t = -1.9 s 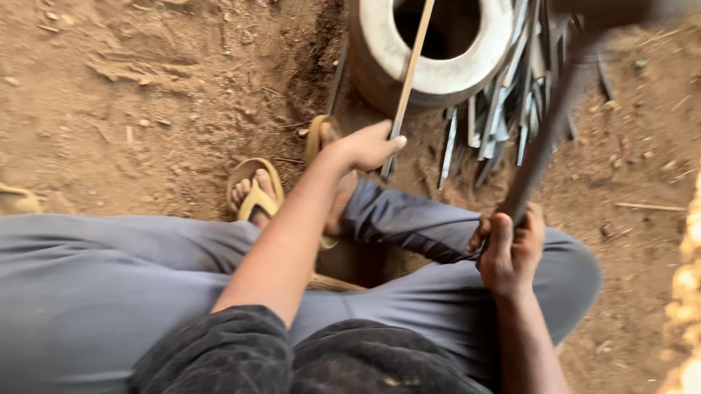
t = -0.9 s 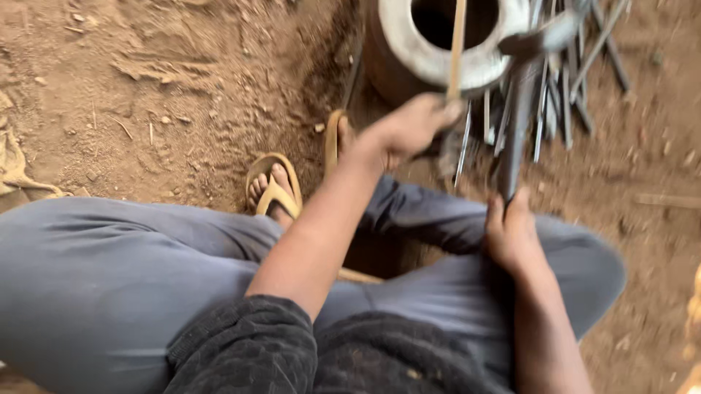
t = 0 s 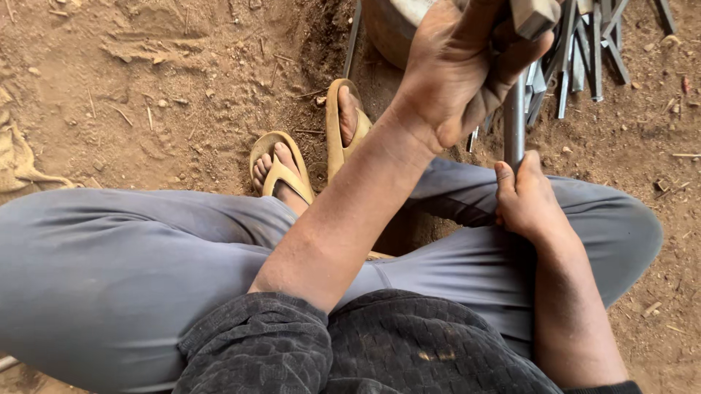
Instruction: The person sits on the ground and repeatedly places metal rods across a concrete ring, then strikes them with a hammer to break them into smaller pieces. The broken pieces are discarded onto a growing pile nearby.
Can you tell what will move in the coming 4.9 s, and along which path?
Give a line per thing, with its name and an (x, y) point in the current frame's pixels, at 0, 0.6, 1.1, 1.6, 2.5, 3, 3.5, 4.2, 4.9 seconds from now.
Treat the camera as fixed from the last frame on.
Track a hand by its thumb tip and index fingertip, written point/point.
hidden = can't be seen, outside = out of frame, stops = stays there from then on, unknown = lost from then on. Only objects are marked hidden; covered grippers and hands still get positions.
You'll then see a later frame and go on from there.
metal-handled hammer: (514, 115) (529, 111) outside outside (522, 108) (520, 128) (516, 135) (698, 52) outside
square metal rod: (532, 13) (517, 43) (398, 22) (388, 10) outside (538, 13) (539, 22) (431, 14) outside
left hand: outside/(522, 11) (512, 6)/(533, 35) (300, 77)/(292, 113) (315, 68)/(299, 106) outside (482, 16)/(533, 25) (512, 14)/(534, 45) (397, 67)/(401, 95) (420, 88)/(410, 82)
right hand: (497, 163)/(514, 172) (513, 153)/(517, 161) outside (548, 119)/(546, 124) (509, 148)/(517, 156) (504, 153)/(514, 158) (501, 151)/(509, 158) (612, 148)/(589, 123) (544, 106)/(532, 115)

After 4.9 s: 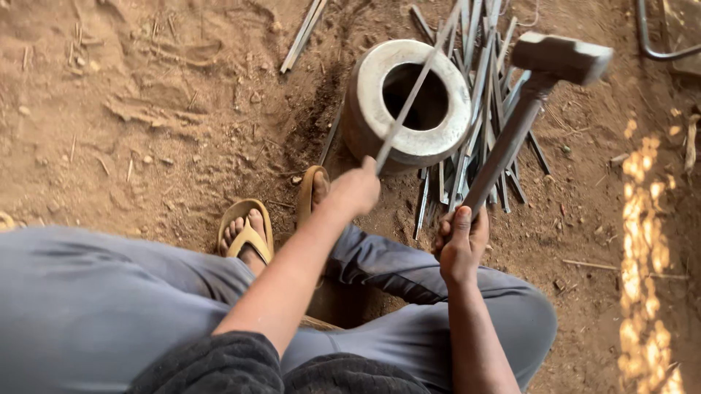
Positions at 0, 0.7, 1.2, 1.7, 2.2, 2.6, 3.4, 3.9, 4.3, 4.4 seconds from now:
metal-handled hammer: (513, 137) (474, 156) (433, 172) (435, 167) (664, 198) (499, 125) (507, 88) (486, 164) (457, 177) (462, 174)
square metal rod: (414, 93) (357, 86) (417, 121) (435, 134) (395, 129) (383, 110) (336, 101) (398, 101) (432, 137) (430, 134)
left hand: (377, 178)/(368, 171) (334, 140)/(323, 136) (389, 211)/(397, 169) (433, 156)/(448, 146) (310, 164)/(295, 171) (293, 156)/(284, 170) (234, 138)/(236, 130) (352, 174)/(349, 179) (440, 169)/(444, 182) (431, 175)/(435, 183)
right hand: (467, 209)/(459, 213) (452, 220)/(460, 223) (428, 224)/(429, 234) (420, 219)/(419, 221) (590, 199)/(607, 176) (468, 206)/(471, 208) (493, 143)/(495, 149) (468, 220)/(485, 223) (446, 235)/(461, 234) (449, 232)/(456, 234)

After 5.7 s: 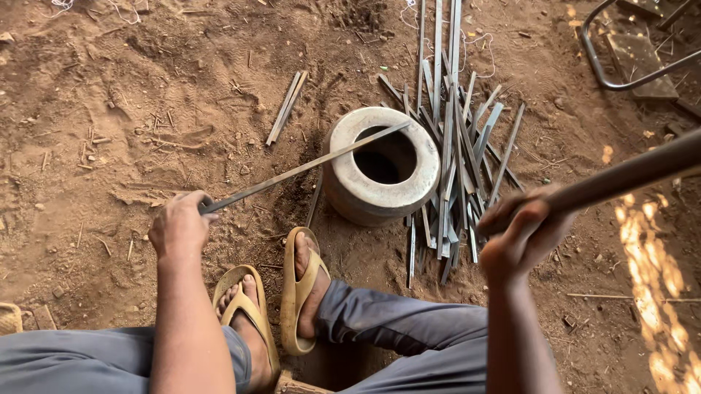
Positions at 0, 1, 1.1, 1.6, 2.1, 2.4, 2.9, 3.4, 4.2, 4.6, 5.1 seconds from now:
metal-handled hammer: (624, 177) (411, 197) (391, 216) (392, 203) (385, 209) stops
square metal rod: (309, 165) (447, 122) hidden hidden hidden hidden hidden hidden hidden hidden hidden
square metal rod: (314, 200) (314, 200) (314, 200) (314, 200) (314, 200) (295, 189) (296, 175) (340, 106) (366, 167) stops
left hand: (213, 214)/(211, 214) (364, 196)/(360, 182) (332, 176)/(327, 173) (289, 232)/(284, 225) (290, 232)/(288, 222) (272, 233)/(273, 217) (275, 200)/(264, 213) (302, 172)/(293, 177) (326, 230)/(319, 221) (304, 243)/(315, 206) (315, 245)/(325, 205)
right hand: (535, 211)/(524, 203) (396, 256)/(404, 264) (383, 268)/(395, 273) (375, 253)/(384, 254) (363, 253)/(372, 250) (365, 251)/(375, 251) (363, 255)/(375, 254) stops

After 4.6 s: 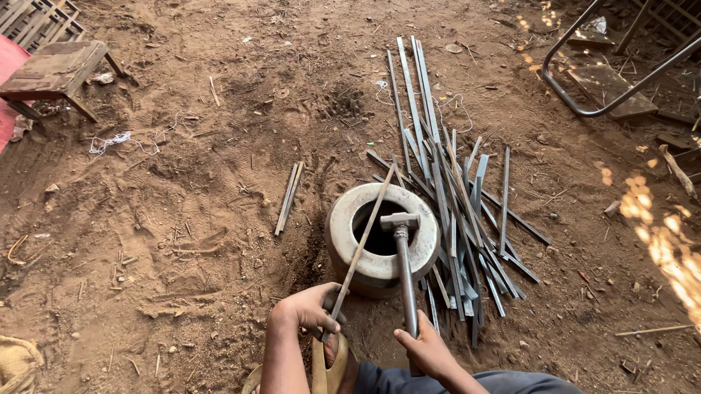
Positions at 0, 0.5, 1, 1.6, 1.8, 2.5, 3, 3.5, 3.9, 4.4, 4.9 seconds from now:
square metal rod: (364, 241) (365, 241) (368, 241) (369, 240) (369, 239) (368, 237) (369, 238) (379, 233) (388, 238) (389, 266) (368, 244)
left hand: (335, 327)/(341, 287) (346, 327)/(350, 284) (351, 326)/(348, 283) (348, 317)/(351, 293) (351, 320)/(349, 290) (340, 335)/(348, 294) (343, 330)/(351, 302) (368, 282)/(372, 292) (372, 251)/(403, 239) (362, 261)/(398, 260) (371, 252)/(376, 250)
right hand: (396, 331)/(405, 324) (396, 330)/(405, 323) (396, 327)/(405, 320) (396, 326)/(406, 322) (396, 326)/(406, 322) (396, 326)/(406, 321) (398, 326)/(406, 321) (396, 331)/(407, 319) (394, 331)/(399, 309) (391, 331)/(390, 319) (398, 314)/(408, 318)

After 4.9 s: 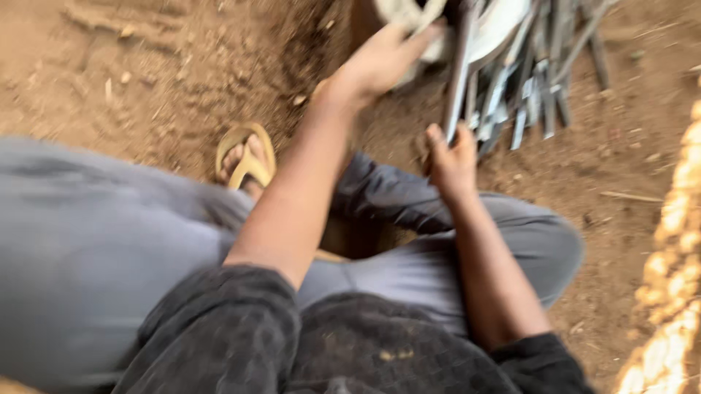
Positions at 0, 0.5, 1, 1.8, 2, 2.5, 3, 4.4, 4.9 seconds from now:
metal-handled hammer: (460, 71) outside (567, 41) (490, 99) (545, 92) outside outside (507, 127) (459, 136)
square metal rod: (432, 13) outside outside (425, 47) (392, 5) (397, 9) outside outside outside
left hand: (439, 29)/(441, 29) (393, 49)/(396, 81) (392, 57)/(389, 79) (425, 26)/(450, 48) (338, 67)/(328, 68) (307, 52)/(289, 87) (297, 34)/(286, 45) (297, 6)/(285, 22) (359, 71)/(363, 73)
right hand: (431, 126)/(438, 134) outside (484, 141)/(495, 147) (461, 173)/(472, 170) (476, 183)/(489, 170) (527, 86)/(532, 86) outside (465, 195)/(473, 195) (439, 200)/(457, 193)

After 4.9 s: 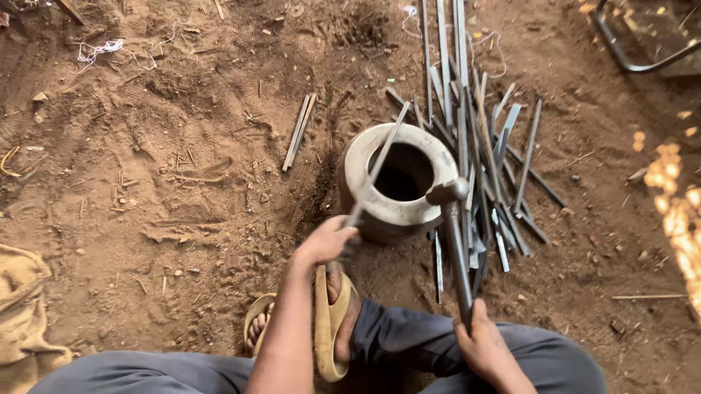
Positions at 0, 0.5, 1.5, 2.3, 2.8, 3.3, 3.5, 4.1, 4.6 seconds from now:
metal-handled hammer: (457, 257) (448, 247) (590, 190) (486, 208) (481, 211) (619, 138) (483, 169) (438, 218) (440, 225)
square metal rod: (378, 166) (406, 186) (405, 176) (401, 170) (382, 168) (379, 189) (386, 171) (375, 169) (400, 181)
left hand: (361, 225)/(365, 225) (389, 188)/(420, 179) (366, 228)/(361, 251) (418, 193)/(434, 192) (342, 219)/(340, 220) (321, 233)/(314, 247) (329, 229)/(321, 251) (364, 178)/(390, 173) (394, 185)/(413, 191)
right hand: (458, 318)/(473, 309) (448, 319)/(463, 310) (543, 208)/(539, 197) (476, 288)/(491, 289) (473, 283)/(476, 283) (542, 182)/(543, 185) (483, 233)/(485, 235) (444, 278)/(459, 280) (444, 277)/(448, 288)

